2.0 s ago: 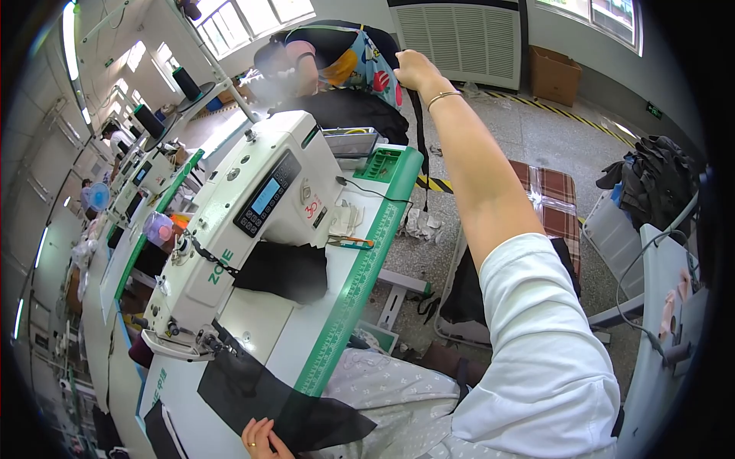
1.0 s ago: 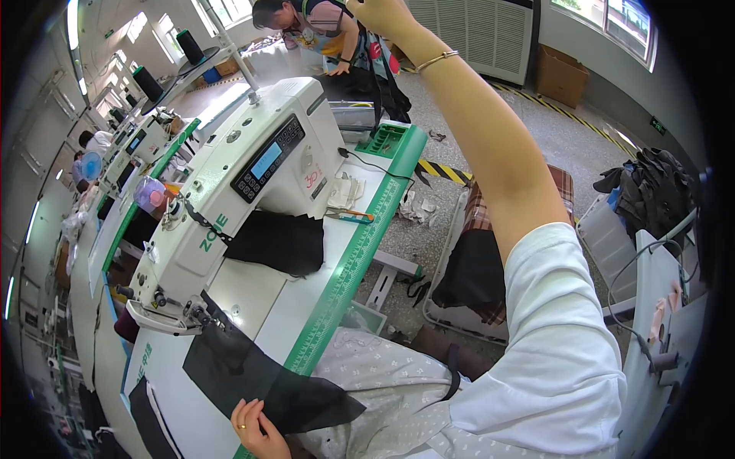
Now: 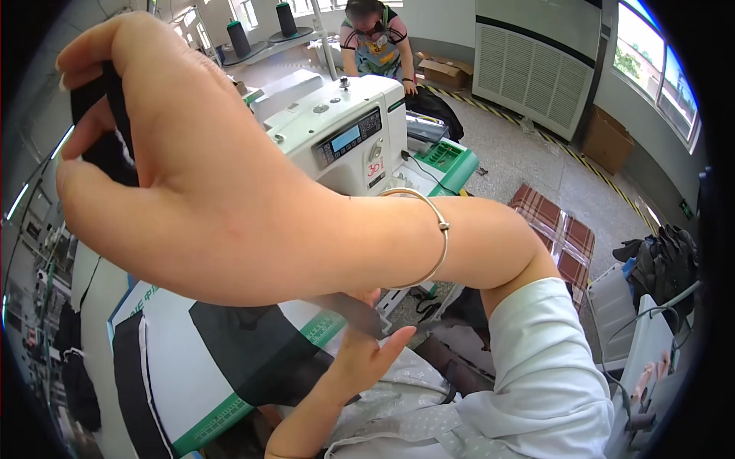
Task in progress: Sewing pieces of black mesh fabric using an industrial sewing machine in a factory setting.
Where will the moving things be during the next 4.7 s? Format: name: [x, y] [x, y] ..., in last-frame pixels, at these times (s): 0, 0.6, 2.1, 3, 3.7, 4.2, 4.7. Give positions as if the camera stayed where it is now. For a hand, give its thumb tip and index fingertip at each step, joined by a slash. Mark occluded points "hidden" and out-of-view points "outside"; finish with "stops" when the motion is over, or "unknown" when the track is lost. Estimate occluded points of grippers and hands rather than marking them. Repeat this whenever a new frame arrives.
black mesh fabric panel: [262, 350] [262, 350] [262, 350] [262, 350] [262, 350] [256, 347] [239, 369]
solid black fabric strip: hidden hidden hidden [319, 220] [242, 335] [236, 364] [259, 347]
left hand: [403, 333]/[390, 288] [229, 425]/[241, 400] [269, 367]/[251, 332] [306, 337]/[304, 309] [218, 314]/[222, 307] [214, 337]/[218, 328] [229, 311]/[224, 309]
right hand: [118, 126]/[130, 33] [285, 443]/[271, 446] [329, 453]/[327, 458] [351, 219]/[352, 213] [289, 386]/[289, 379] [288, 393]/[281, 392] [297, 407]/[286, 400]

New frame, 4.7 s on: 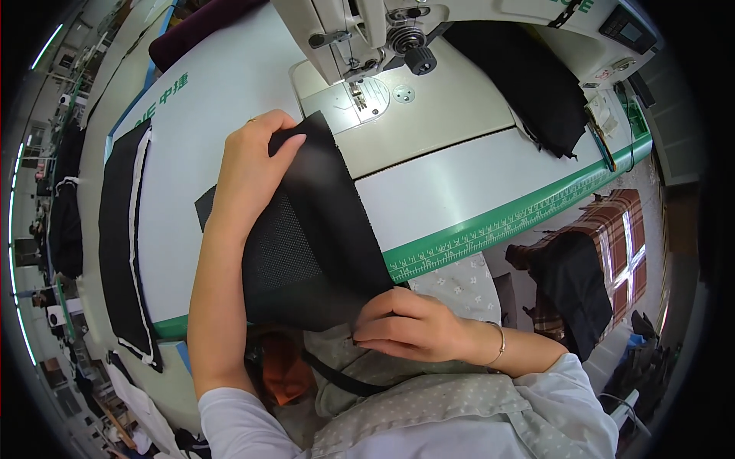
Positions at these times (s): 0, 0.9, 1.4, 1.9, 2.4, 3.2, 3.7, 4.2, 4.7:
black mesh fabric panel: [281, 241] [285, 250] [257, 266] [75, 283] [215, 211] [299, 252] [281, 253] [263, 238] [264, 233]
solid black fabric strip: [333, 218] [337, 220] [271, 218] [45, 268] [281, 223] [287, 190] [223, 221] [245, 197] [251, 187]
left hand: [299, 138]/[289, 133] [297, 133]/[288, 119] [140, 146]/[137, 123] [79, 384]/[70, 390] [289, 254]/[302, 219] [276, 177]/[263, 139] [305, 155]/[309, 135] [367, 212]/[358, 142] [371, 198]/[359, 131]
right hand: [364, 343]/[357, 336] [378, 336]/[376, 318] [337, 268]/[344, 239] [73, 144]/[62, 143] [270, 157]/[253, 169] [396, 208]/[369, 183] [392, 198]/[362, 168] [403, 166]/[381, 140] [403, 155]/[380, 127]

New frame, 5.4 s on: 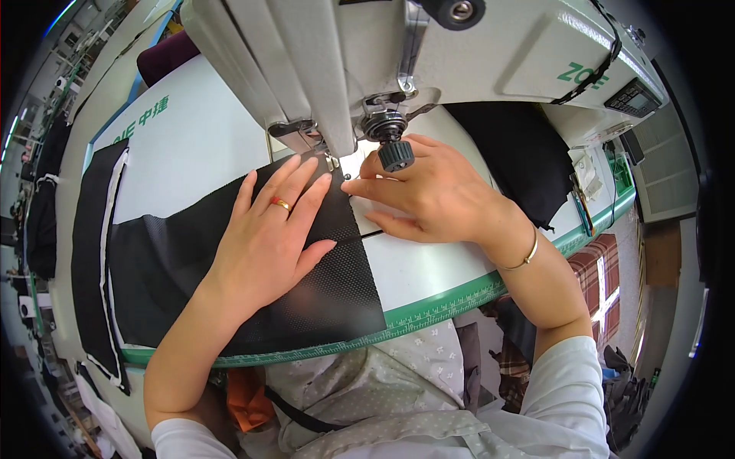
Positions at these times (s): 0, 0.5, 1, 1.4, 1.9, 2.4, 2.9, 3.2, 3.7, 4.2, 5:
black mesh fabric panel: [224, 281] [227, 272] [222, 258] [223, 257] [247, 253] [420, 267] [412, 278] [409, 278] [410, 263] [409, 263] [403, 243]
solid black fabric strip: [212, 224] [215, 216] [207, 201] [208, 200] [215, 188] [360, 266] [347, 279] [346, 280] [344, 272] [346, 274] [347, 266]
left hand: [319, 245]/[327, 178] [334, 259]/[333, 198] [328, 226]/[324, 170] unknown
right hand: [375, 212]/[359, 188] [374, 213]/[360, 194] [371, 201]/[353, 180] [378, 202]/[359, 181] [373, 258]/[371, 235] [387, 199]/[393, 176] [376, 258]/[355, 204] [376, 251]/[355, 200] [405, 208]/[395, 174] [439, 305]/[431, 286] [398, 336]/[384, 298]

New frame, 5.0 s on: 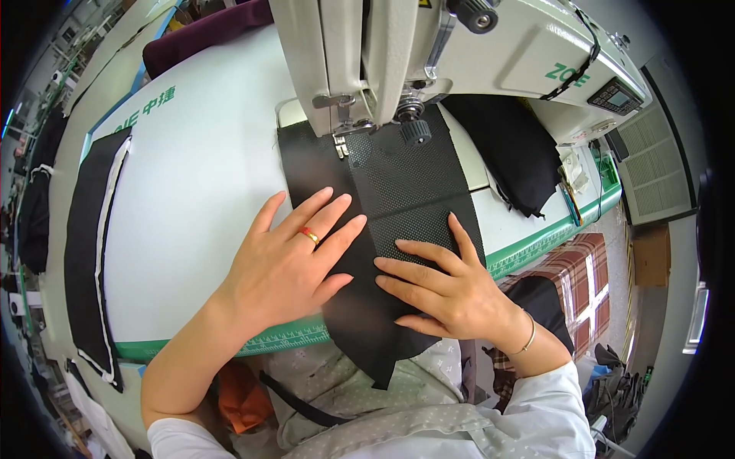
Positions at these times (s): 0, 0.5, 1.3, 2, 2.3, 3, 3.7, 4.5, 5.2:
black mesh fabric panel: [404, 229] [382, 239] [387, 213] [387, 216] [376, 207] [373, 213] [367, 200] [367, 193] [321, 136]
solid black fabric strip: [350, 252] [330, 216] [323, 172] [326, 171] [319, 166] [310, 150] [292, 113] [290, 107] [263, 176]
left hand: [334, 278]/[358, 220] [315, 221]/[341, 177] [311, 197]/[328, 169] [317, 238]/[340, 192] [321, 249]/[347, 211] [327, 218]/[338, 192] [323, 190]/[333, 154] [325, 192]/[332, 151] [264, 209]/[232, 166]
right hand: [400, 321]/[387, 282] [393, 277]/[373, 230] [396, 300]/[383, 287] [399, 305]/[396, 282] [394, 277]/[375, 233] [383, 231]/[363, 190] [385, 178]/[372, 159] [404, 162]/[416, 152] [480, 104]/[469, 91]

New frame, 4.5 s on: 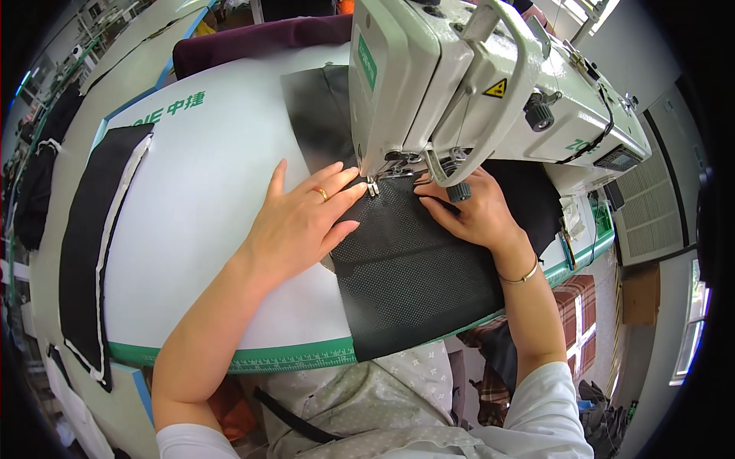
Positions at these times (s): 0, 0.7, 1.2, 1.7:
black mesh fabric panel: [388, 229] [352, 170] [344, 191] [344, 192]
solid black fabric strip: [325, 138] [292, 201] [287, 238] [253, 244]
left hand: [348, 224]/[360, 186] [287, 232]/[259, 185] [337, 265]/[362, 226] [341, 267]/[365, 219]
right hand: [425, 204]/[437, 196] [498, 156]/[489, 143] [418, 250]/[408, 234] [403, 251]/[392, 236]

